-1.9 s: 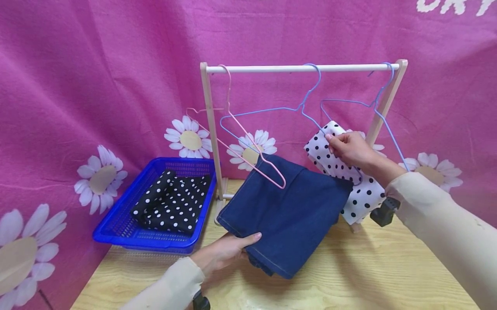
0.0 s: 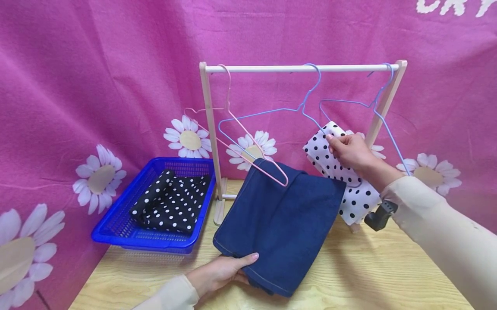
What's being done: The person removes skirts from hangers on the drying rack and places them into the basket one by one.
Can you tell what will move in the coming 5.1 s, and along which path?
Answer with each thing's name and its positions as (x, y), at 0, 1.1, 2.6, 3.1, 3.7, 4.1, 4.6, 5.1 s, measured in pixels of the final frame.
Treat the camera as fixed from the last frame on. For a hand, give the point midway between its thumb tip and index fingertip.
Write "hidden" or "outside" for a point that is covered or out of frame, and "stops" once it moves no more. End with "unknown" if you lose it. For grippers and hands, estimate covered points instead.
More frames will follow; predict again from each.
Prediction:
dark blue denim skirt: (280, 224) (280, 226) (272, 218) (273, 214) (266, 215) (260, 214) (254, 211) (257, 214)
blue wire hanger: (292, 135) (296, 136) (299, 132) (300, 131) stops
left hand: (263, 253) (254, 255) (245, 247) (241, 227) (232, 226) (223, 220) (216, 217) (221, 232)

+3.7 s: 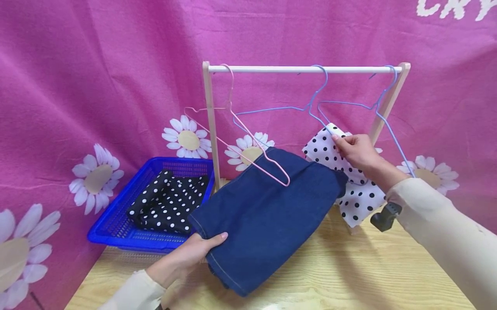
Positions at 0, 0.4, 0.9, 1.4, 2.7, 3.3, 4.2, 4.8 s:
dark blue denim skirt: (266, 216) (260, 215) (254, 212) (256, 216) (253, 219) (246, 209) (242, 201) (237, 199)
left hand: (231, 227) (222, 221) (216, 218) (221, 234) (216, 234) (205, 218) (199, 207) (193, 204)

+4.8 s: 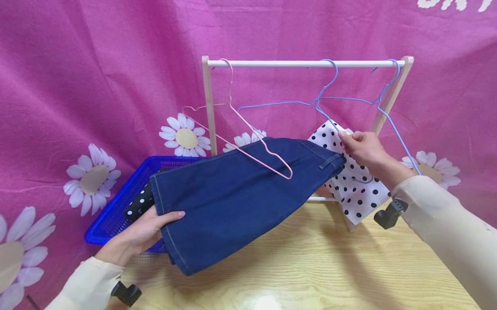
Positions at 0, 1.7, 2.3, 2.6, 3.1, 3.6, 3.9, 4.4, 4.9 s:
dark blue denim skirt: (235, 198) (231, 244) (232, 243) (232, 238) (232, 233) (230, 224) (226, 214) (222, 191) (221, 172)
blue wire hanger: (308, 129) (323, 130) (320, 132) (319, 131) (316, 132) (313, 131) (310, 132) (308, 132) (304, 131)
left hand: (191, 204) (195, 223) (200, 213) (199, 207) (201, 198) (197, 181) (195, 171) (196, 147) (194, 122)
right hand: (339, 142) (348, 140) (345, 141) (344, 142) (341, 142) (338, 141) (335, 142) (332, 141) (328, 141)

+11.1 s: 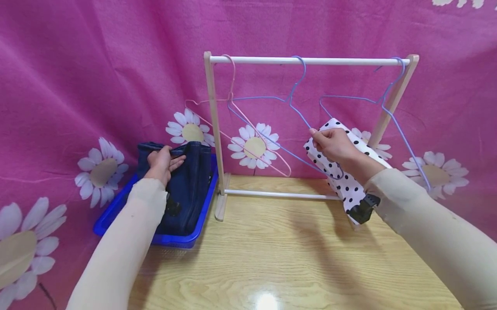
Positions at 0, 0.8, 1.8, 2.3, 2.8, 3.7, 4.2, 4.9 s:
dark blue denim skirt: (185, 189) (187, 190) (181, 200) (183, 195) (179, 188) (176, 188) stops
blue wire hanger: (286, 130) (281, 130) (276, 131) (275, 130) (273, 131) (263, 130) (259, 129) (250, 130)
left hand: (177, 149) (178, 152) (192, 159) (196, 193) (201, 199) stops
right hand: (313, 139) (308, 139) (302, 139) (301, 140) (298, 139) (291, 138) (286, 139) (275, 137)

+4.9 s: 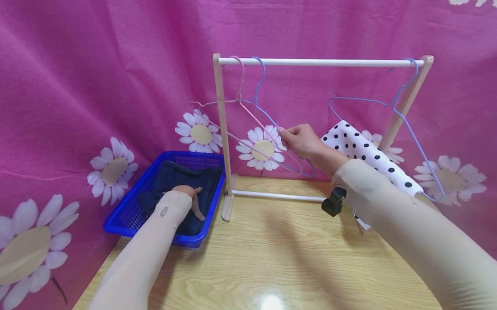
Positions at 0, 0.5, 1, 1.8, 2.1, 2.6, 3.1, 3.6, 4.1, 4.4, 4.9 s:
left hand: (208, 200) (208, 200) (208, 200) (206, 195) (206, 186) (215, 169) (229, 170) (242, 177) (255, 183) (264, 189) (275, 198)
right hand: (283, 139) (279, 139) (276, 136) (280, 138) (283, 141) (291, 144) (298, 153) (306, 164) (322, 169) (334, 171) (350, 170)

